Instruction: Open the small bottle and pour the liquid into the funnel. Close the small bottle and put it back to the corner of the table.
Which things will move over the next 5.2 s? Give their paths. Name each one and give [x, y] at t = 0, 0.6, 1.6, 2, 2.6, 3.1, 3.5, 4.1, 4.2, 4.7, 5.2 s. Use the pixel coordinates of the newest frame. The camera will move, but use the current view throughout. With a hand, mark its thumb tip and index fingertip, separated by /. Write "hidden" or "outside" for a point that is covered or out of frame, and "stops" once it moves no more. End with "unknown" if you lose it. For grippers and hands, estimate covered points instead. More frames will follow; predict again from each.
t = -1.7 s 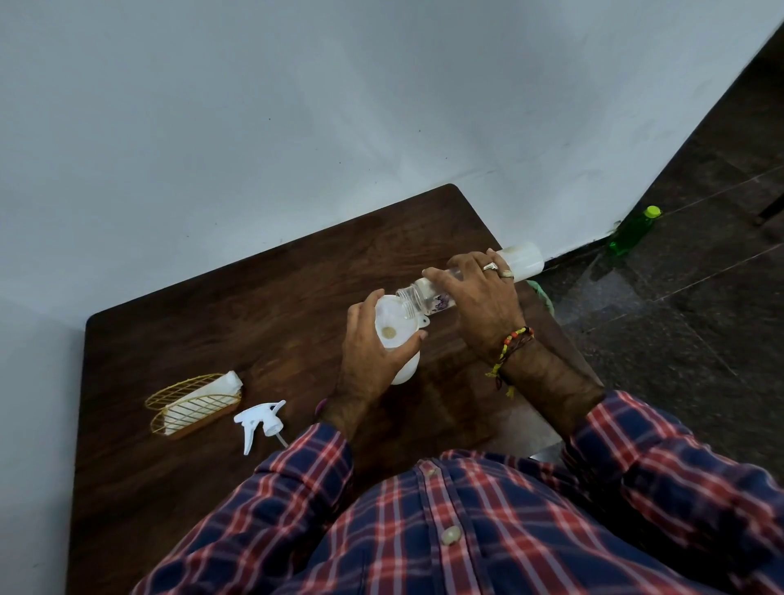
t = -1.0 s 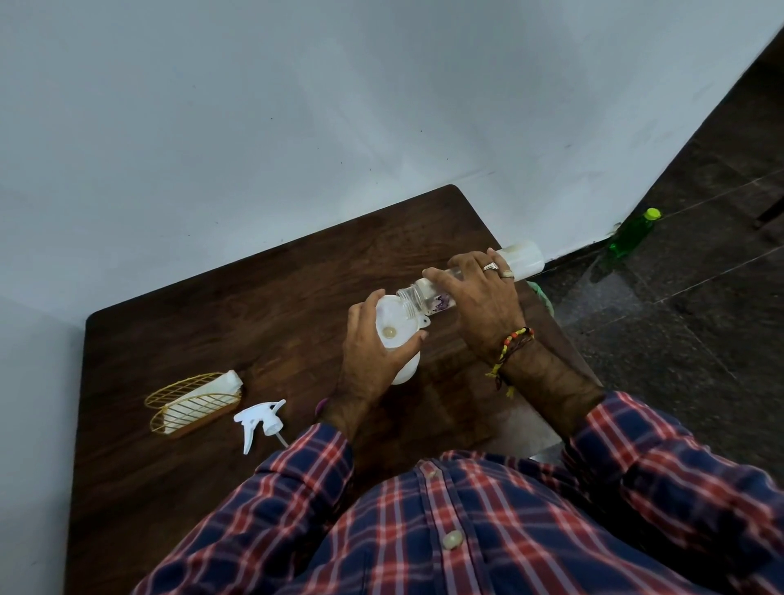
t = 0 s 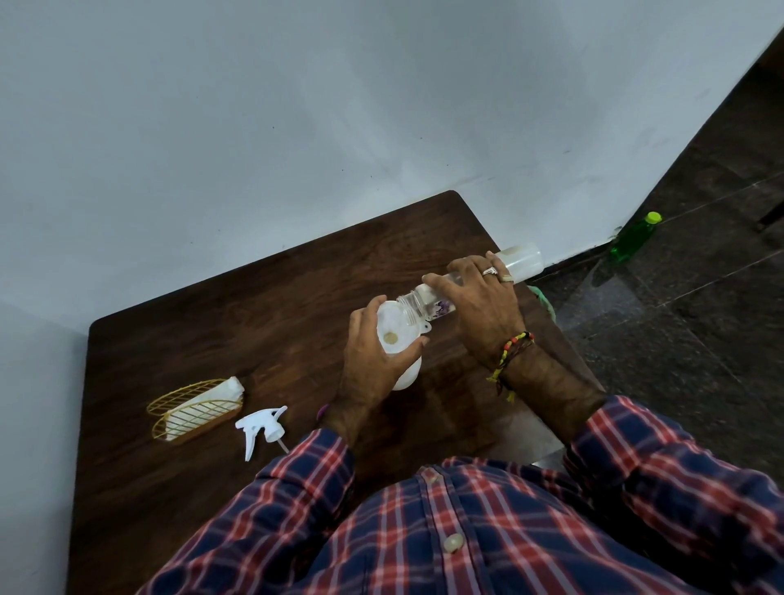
clear printed bottle: [472, 283] [471, 283] [471, 280] [470, 283] [451, 299] [454, 308] [369, 375] [344, 398] [343, 394] [297, 377] [271, 369]
purple bottle cap: [322, 412] [322, 412] [322, 412] [322, 412] [322, 412] [322, 412] [322, 412] [337, 425] [332, 426] [230, 340] [184, 308]
left hand: [424, 337]/[382, 296] [425, 338]/[382, 297] [425, 339]/[383, 296] [425, 339]/[381, 296] [427, 341]/[373, 287] [341, 341]/[333, 321] [271, 422]/[263, 408] [350, 435]/[345, 392] [343, 429]/[338, 399] [263, 338]/[236, 323] [218, 310]/[202, 287]
right hand: [457, 319]/[435, 281] [459, 316]/[435, 279] [455, 314]/[433, 278] [457, 317]/[435, 279] [436, 320]/[446, 271] [432, 308]/[453, 274] [350, 394]/[365, 342] [330, 416]/[337, 364] [329, 413]/[337, 362] [277, 396]/[285, 344] [234, 366]/[245, 325]

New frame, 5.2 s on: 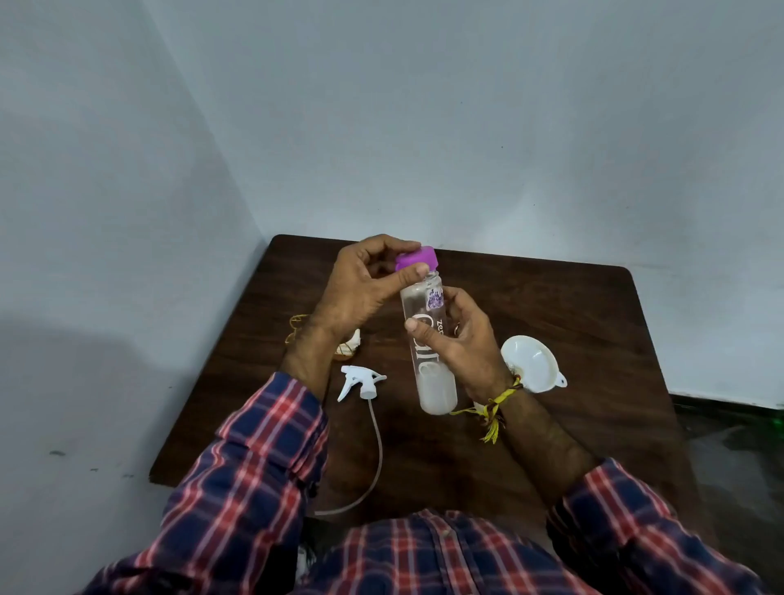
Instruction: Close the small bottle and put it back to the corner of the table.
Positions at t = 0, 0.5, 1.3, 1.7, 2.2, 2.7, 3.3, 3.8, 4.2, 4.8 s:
clear printed bottle: [429, 340] [443, 337] [453, 336] [450, 339] [448, 342] [441, 348] [422, 336] [421, 341] [395, 309] [325, 247]
purple bottle cap: [416, 260] [421, 255] [432, 249] [428, 255] [426, 260] [421, 261] [405, 308] [428, 296] [394, 268] [316, 214]
left hand: [424, 273]/[417, 250] [431, 266]/[425, 247] [405, 253]/[406, 228] [396, 257]/[388, 235] [388, 249]/[390, 241] [423, 265]/[410, 226] [415, 285]/[401, 265] [358, 342]/[341, 334] [321, 378]/[274, 375] [333, 386]/[276, 377]
right hand: [407, 322]/[424, 295] [424, 319]/[434, 293] [434, 307]/[440, 283] [428, 312]/[440, 285] [421, 315]/[439, 290] [428, 316]/[425, 294] [394, 354]/[416, 314] [403, 334]/[429, 309] [378, 307]/[403, 283] [311, 246]/[332, 229]

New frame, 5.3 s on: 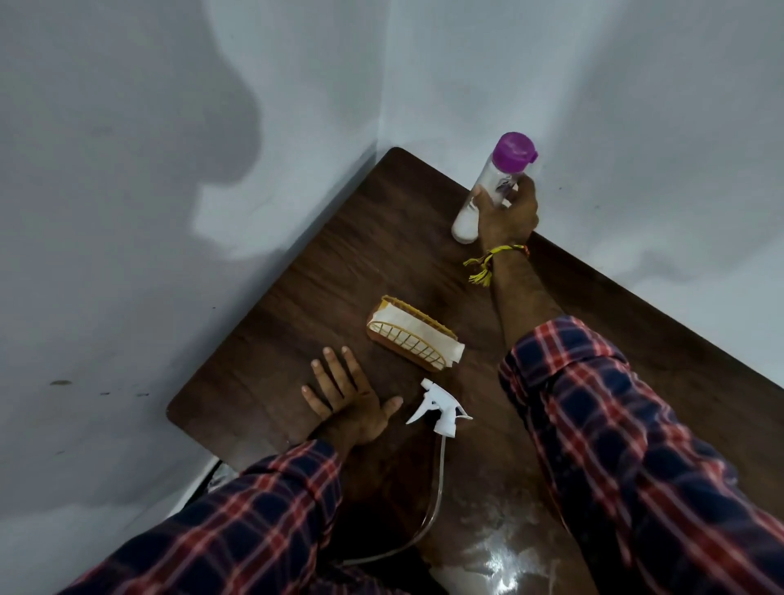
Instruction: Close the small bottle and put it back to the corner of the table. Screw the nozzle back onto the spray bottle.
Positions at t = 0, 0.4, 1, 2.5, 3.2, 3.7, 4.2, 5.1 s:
white plastic funnel: [722, 572] [722, 572] [722, 572] [722, 572] [729, 569] [679, 492] [594, 371] [557, 291]
white spray nozzle with tube: [441, 406] [441, 406] [441, 406] outside outside outside outside [765, 380]
left hand: [405, 394]/[338, 351] [405, 397]/[340, 352] [408, 395]/[343, 350] outside/[733, 510] outside/[756, 543] [698, 551]/[679, 456] [612, 385]/[585, 352] [616, 368]/[614, 324]
right hand: [473, 190]/[507, 178] [475, 196]/[508, 189] [483, 363]/[505, 356] outside outside outside outside outside

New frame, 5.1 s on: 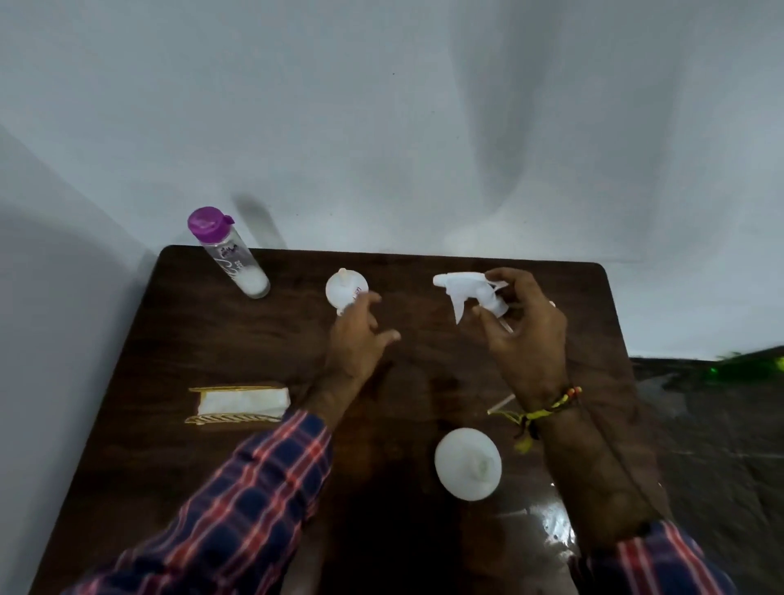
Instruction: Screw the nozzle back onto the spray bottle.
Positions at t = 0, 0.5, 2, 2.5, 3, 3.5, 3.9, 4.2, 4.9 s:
white spray nozzle with tube: [469, 290] [610, 306] [513, 352] [559, 304] [542, 305] [541, 294] [539, 317] [537, 372] [495, 450]
white spray bottle body: [468, 464] [471, 465] [486, 494] [492, 500] [492, 500] [492, 500] [490, 495] [485, 486] [477, 482]
left hand: [400, 334]/[381, 300] [499, 497]/[484, 434] [510, 486]/[500, 466] [506, 483]/[511, 473] [523, 496]/[519, 478] [507, 474]/[506, 450] [516, 482]/[499, 448] [508, 476]/[496, 442] [497, 484]/[486, 449]
right hand: [477, 308]/[488, 275] [606, 335]/[661, 301] [512, 389]/[548, 360] [553, 335]/[593, 312] [537, 335]/[575, 311] [538, 328]/[573, 304] [526, 356]/[564, 338] [524, 410]/[562, 375] [490, 473]/[487, 447]

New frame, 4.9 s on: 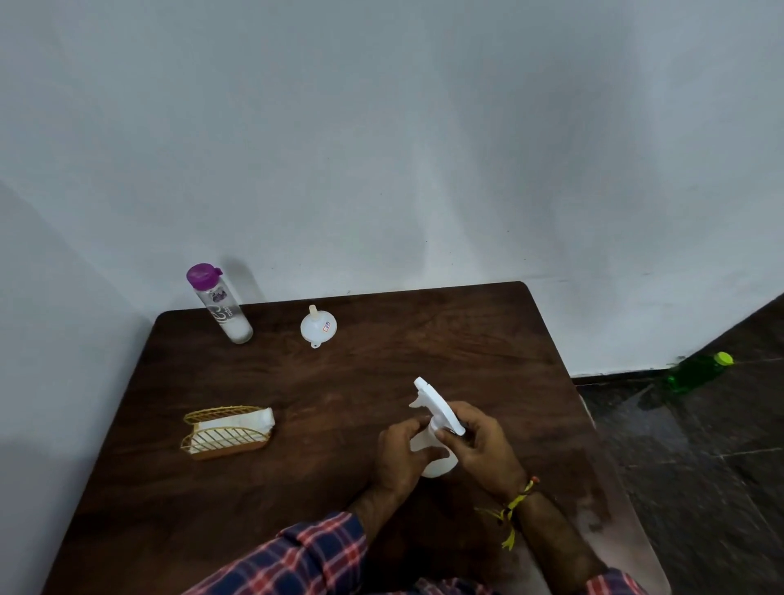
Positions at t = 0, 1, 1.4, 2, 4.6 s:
white spray nozzle with tube: [437, 409] [445, 414] [444, 412] [440, 409] [459, 409]
left hand: [450, 447]/[439, 423] [442, 445]/[442, 432] [439, 441]/[438, 429] [433, 434]/[431, 431] [430, 463]/[404, 418]
right hand: [436, 428]/[430, 408] [423, 446]/[436, 420] [419, 441]/[435, 419] [420, 438]/[440, 418] [436, 398]/[444, 385]

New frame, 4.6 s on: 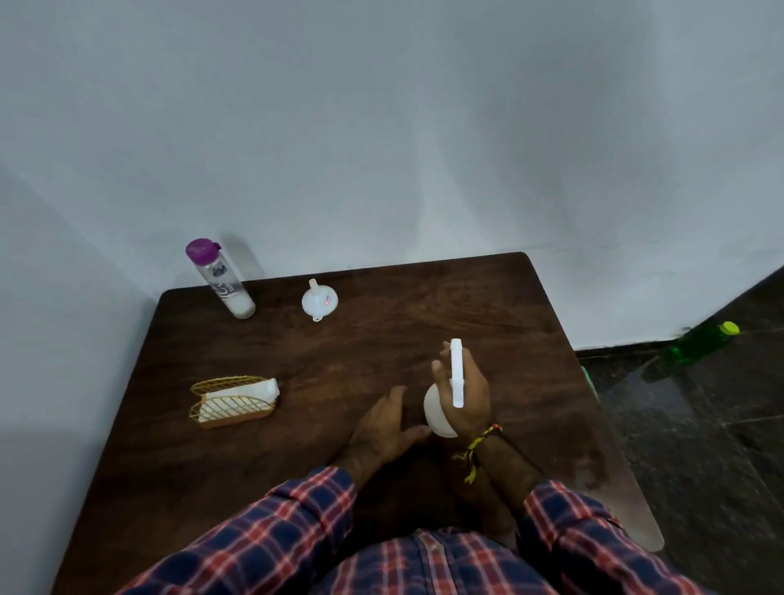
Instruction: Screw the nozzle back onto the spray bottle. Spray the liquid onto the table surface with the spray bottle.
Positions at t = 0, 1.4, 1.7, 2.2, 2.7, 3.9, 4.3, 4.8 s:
white spray nozzle with tube: [457, 373] [406, 452] [457, 384] [442, 447] [413, 448] [464, 358] [480, 265] [461, 221]
white spray bottle body: [443, 411] [488, 539] [513, 497] [543, 536] [523, 510] [537, 430] [488, 315] [457, 257]
left hand: [429, 425]/[404, 385] [324, 486]/[316, 433] [348, 470]/[330, 429] [362, 466]/[347, 429] [331, 461]/[319, 425] [388, 356]/[378, 332] [414, 331]/[388, 316] [410, 342]/[388, 318]
right hand: [434, 363]/[442, 351] [376, 481]/[397, 449] [437, 394]/[469, 391] [426, 461]/[457, 447] [395, 475]/[406, 443] [448, 364]/[464, 363] [457, 268]/[464, 265] [440, 227]/[447, 224]

